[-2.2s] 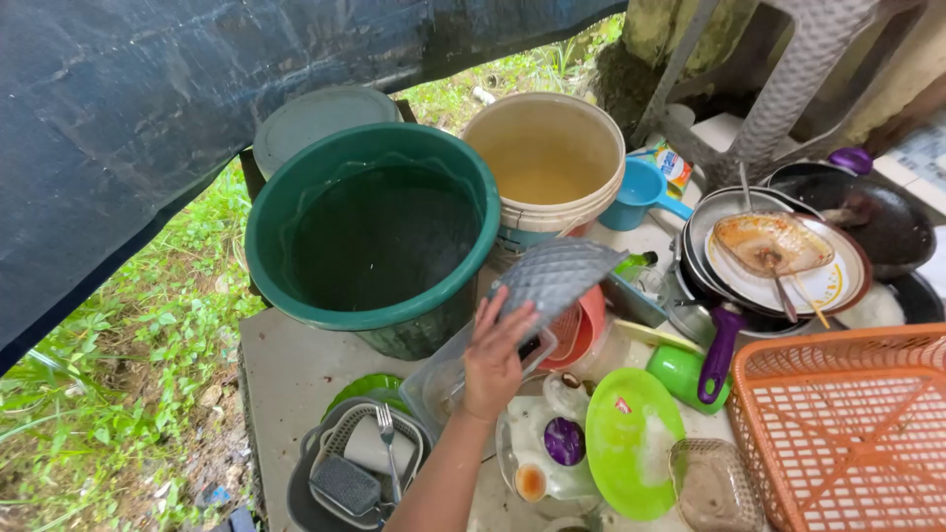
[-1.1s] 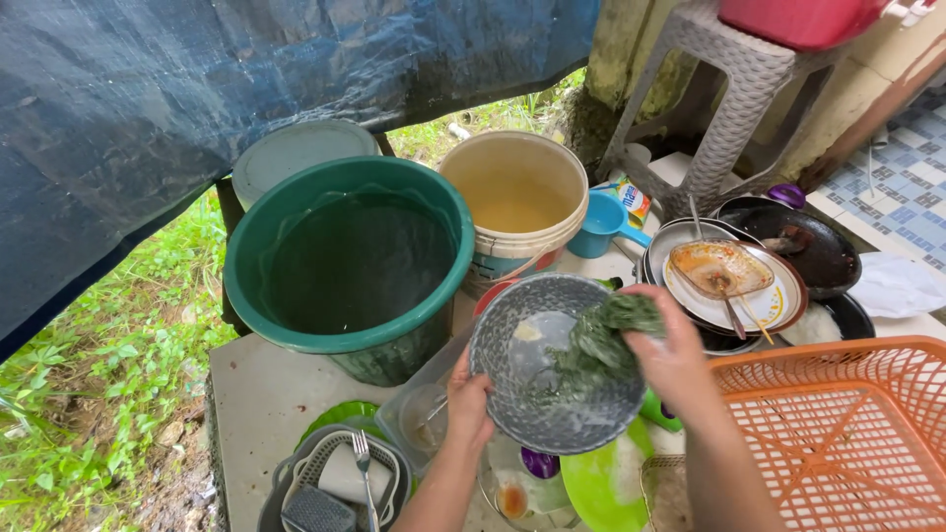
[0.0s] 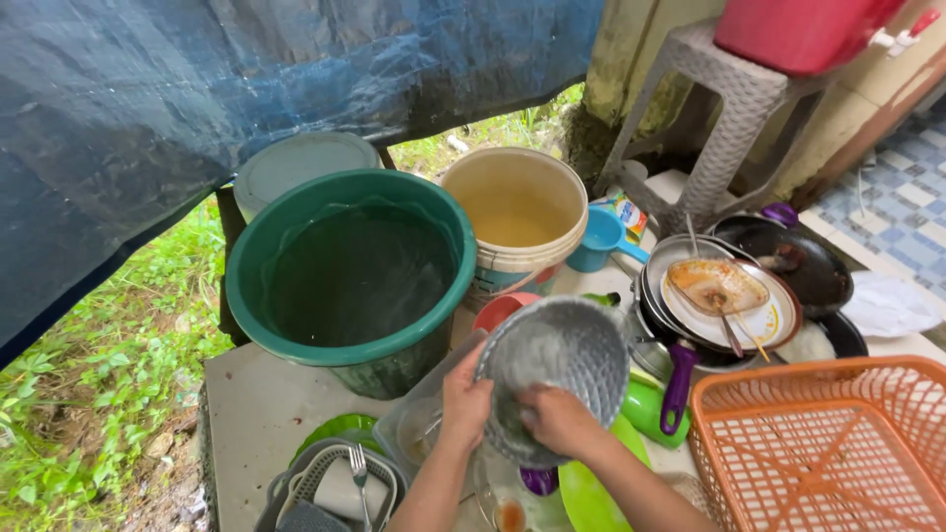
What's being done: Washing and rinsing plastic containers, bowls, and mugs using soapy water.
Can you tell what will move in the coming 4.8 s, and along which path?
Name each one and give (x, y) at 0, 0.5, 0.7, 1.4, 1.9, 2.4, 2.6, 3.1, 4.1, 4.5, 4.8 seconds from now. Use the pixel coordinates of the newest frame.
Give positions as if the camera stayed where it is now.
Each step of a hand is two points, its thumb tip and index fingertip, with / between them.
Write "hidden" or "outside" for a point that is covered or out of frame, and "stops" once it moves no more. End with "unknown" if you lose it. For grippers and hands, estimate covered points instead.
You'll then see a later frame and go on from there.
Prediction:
gray textured plastic bowl: (553, 378) (547, 391) (585, 396) (578, 387) (565, 384) (514, 358) (533, 347) (562, 399) (520, 376) (536, 399) (558, 417)
dark green scouring cloth: (517, 406) (502, 427) (543, 369) (530, 379) (517, 422) (566, 428) (603, 392) (586, 357) (557, 386) (576, 342) (580, 342)
left hand: (496, 382)/(495, 338) (494, 380)/(493, 350) (523, 380)/(521, 360) (517, 379)/(515, 356) (509, 378)/(508, 358) (467, 375)/(498, 358) (450, 359)/(476, 348) (526, 393)/(531, 394) (461, 375)/(481, 379) (490, 389)/(499, 411) (506, 392)/(496, 414)
right hand: (533, 406)/(523, 387) (511, 440)/(498, 413) (539, 368)/(536, 346) (517, 399)/(522, 367) (504, 457)/(508, 411) (533, 407)/(538, 379) (616, 371)/(615, 371) (566, 349)/(566, 350) (534, 387)/(540, 372) (541, 355)/(538, 340) (564, 349)/(564, 338)

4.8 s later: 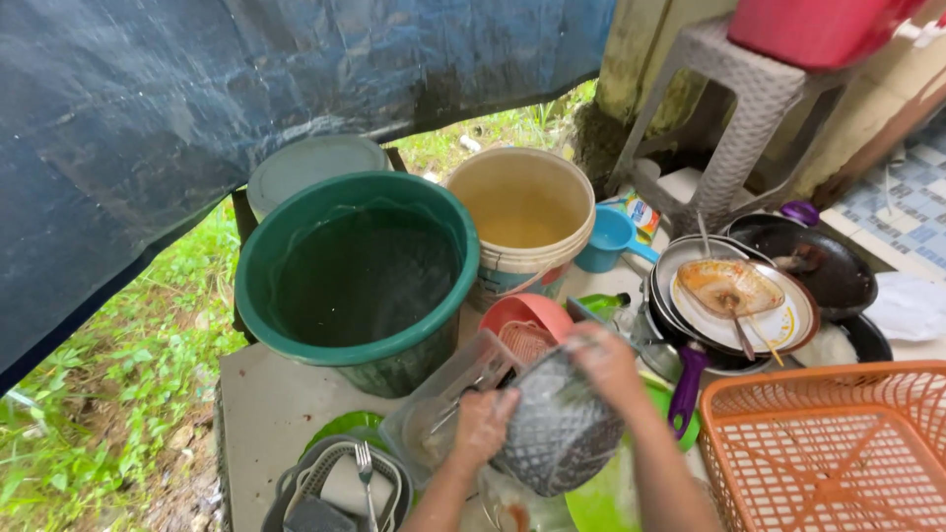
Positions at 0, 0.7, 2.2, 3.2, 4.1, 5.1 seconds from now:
gray textured plastic bowl: (562, 423) (568, 433) (527, 371) (555, 375) (531, 368) (481, 468)
dark green scouring cloth: (585, 349) (527, 419) (546, 428) (529, 417) (565, 400) (553, 469)
gray basket holding strainer, cup and fork: (340, 491) (340, 491) (340, 491) (340, 491) (340, 491) (323, 530)
left hand: (510, 396)/(500, 418) (508, 397)/(505, 406) (452, 381)/(483, 384) (517, 417)/(502, 379) (471, 399)/(465, 335) outside
right hand: (569, 355)/(570, 344) (527, 407)/(527, 400) (525, 418)/(543, 397) (569, 401)/(551, 387) (568, 412)/(564, 401) (528, 436)/(525, 422)

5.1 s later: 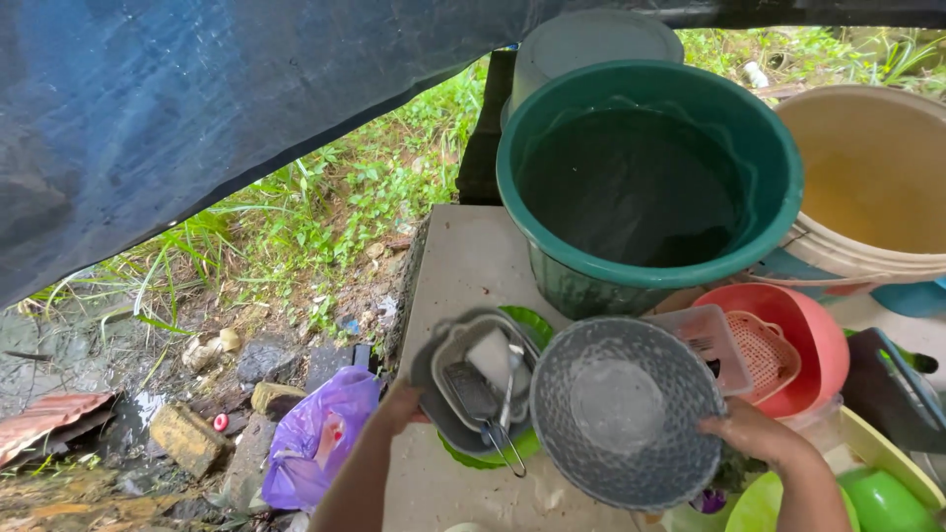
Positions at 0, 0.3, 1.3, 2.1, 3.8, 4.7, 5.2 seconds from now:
gray textured plastic bowl: (627, 412) (533, 431) hidden hidden hidden hidden hidden
dark green scouring cloth: (730, 467) (635, 467) outside (588, 450) (573, 438) stops
gray basket holding strainer, cup and fork: (476, 380) (418, 324) (475, 360) stops
small round soap tub: hidden hidden outside (572, 467) (581, 430) stops
green dish soap sachet: hidden hidden hidden hidden hidden (623, 381) (640, 399)
left hand: (430, 381)/(437, 373) (356, 335)/(365, 328) (627, 404)/(616, 400) (642, 419)/(620, 411) (610, 386)/(610, 385) (607, 400)/(617, 404) (589, 429)/(575, 434)
right hand: (699, 415)/(697, 398) (594, 427)/(606, 421) outside (606, 464)/(614, 448) unknown

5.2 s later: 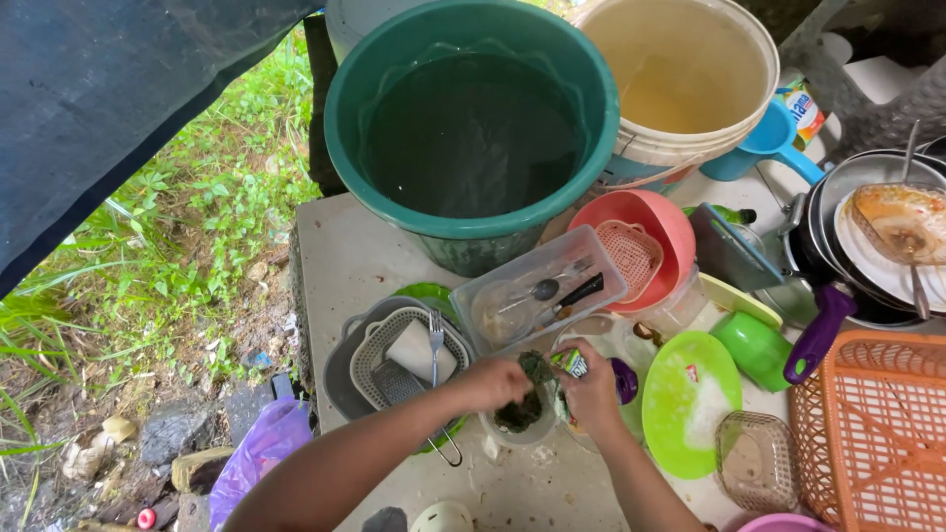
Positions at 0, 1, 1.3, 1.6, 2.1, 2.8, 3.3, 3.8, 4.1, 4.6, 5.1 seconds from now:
dark green scouring cloth: (520, 402) (527, 387) (512, 382) (520, 379) (522, 391) (525, 382) (525, 382) (537, 379) (540, 391) (539, 393) (529, 387)
green dish soap sachet: (569, 365) (663, 378) (713, 397) stops
green plastic mug: (755, 349) (755, 349) (755, 349) (743, 336) (716, 325) (565, 283) (550, 167) (562, 177) (517, 157) (635, 289) (659, 365)
left hand: (535, 389)/(524, 398) (525, 418)/(530, 405) (531, 407)/(539, 389) (526, 388)/(530, 381) (543, 382)/(535, 365) (531, 287)/(549, 248) (530, 306)/(537, 340) (549, 402)/(551, 395) (548, 388)/(547, 387) (542, 396)/(548, 376) (542, 391)/(546, 376)
right hand: (552, 367)/(563, 351) (649, 367)/(670, 369) (742, 361)/(741, 355) (758, 352)/(773, 351) (683, 338)/(693, 335) (575, 292)/(579, 232) (574, 142)/(582, 107) (505, 188)/(510, 184) (543, 134)/(541, 118) (659, 269)/(656, 241) (613, 380)/(622, 357)

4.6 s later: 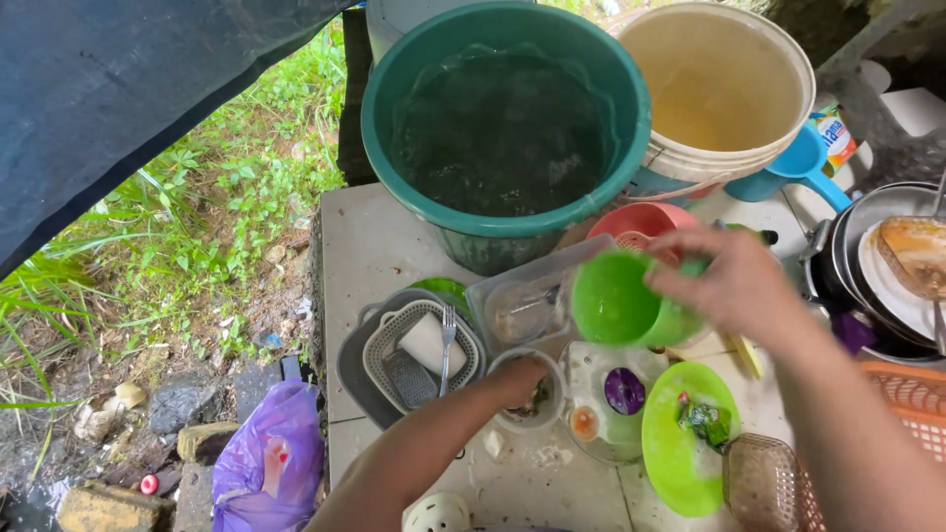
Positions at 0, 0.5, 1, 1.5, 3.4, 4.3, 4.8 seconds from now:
dark green scouring cloth: (532, 396) (523, 389) hidden hidden hidden hidden (583, 348)
green plastic mug: (631, 299) (656, 379) (599, 326) (487, 303) (588, 338) (583, 338) (620, 309)
left hand: (535, 399)/(542, 380) (536, 394)/(540, 380) (550, 357)/(550, 358) (475, 277)/(494, 280) (554, 308)/(573, 307) (562, 307)/(592, 297) (583, 336)/(597, 318)
right hand: (655, 280)/(655, 253) (604, 386)/(615, 364) (581, 382)/(569, 344) (538, 350)/(535, 347) (551, 320)/(552, 305) (606, 344)/(586, 333) (566, 359)/(576, 348)

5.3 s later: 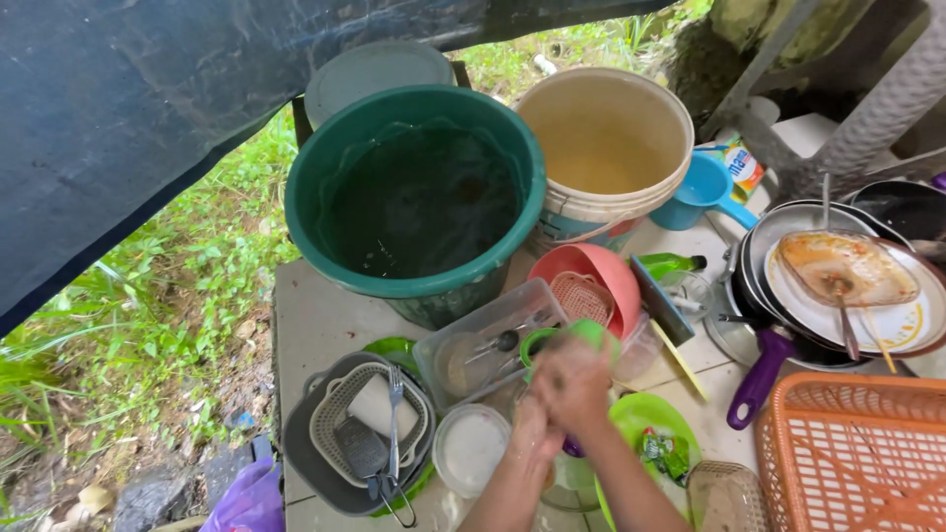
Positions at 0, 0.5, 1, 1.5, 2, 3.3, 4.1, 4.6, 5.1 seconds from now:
dark green scouring cloth: (559, 355) (538, 408) (473, 454) (481, 462) (530, 349) (549, 375) (535, 354) (521, 397) (558, 348)
green plastic mug: (573, 347) (515, 361) (359, 425) (347, 426) stops
small clear round container: (466, 362) (466, 362) (466, 362) (471, 362) (520, 352) (515, 366) (522, 354) (515, 345) (488, 357)
left hand: (539, 380)/(553, 364) (488, 380)/(495, 368) (353, 390)/(336, 405) (490, 348)/(496, 340) (496, 339)/(506, 311) (483, 333)/(515, 335) (494, 350)/(510, 343) (484, 363)/(507, 348) (458, 315)/(474, 322)
right hand: (545, 365)/(546, 359) (535, 355)/(525, 350) (467, 479)/(471, 453) (481, 477)/(478, 452) (530, 347)/(527, 328) (556, 343)/(548, 336) (525, 358)/(539, 345) (504, 391)/(525, 370) (543, 346)/(550, 341)

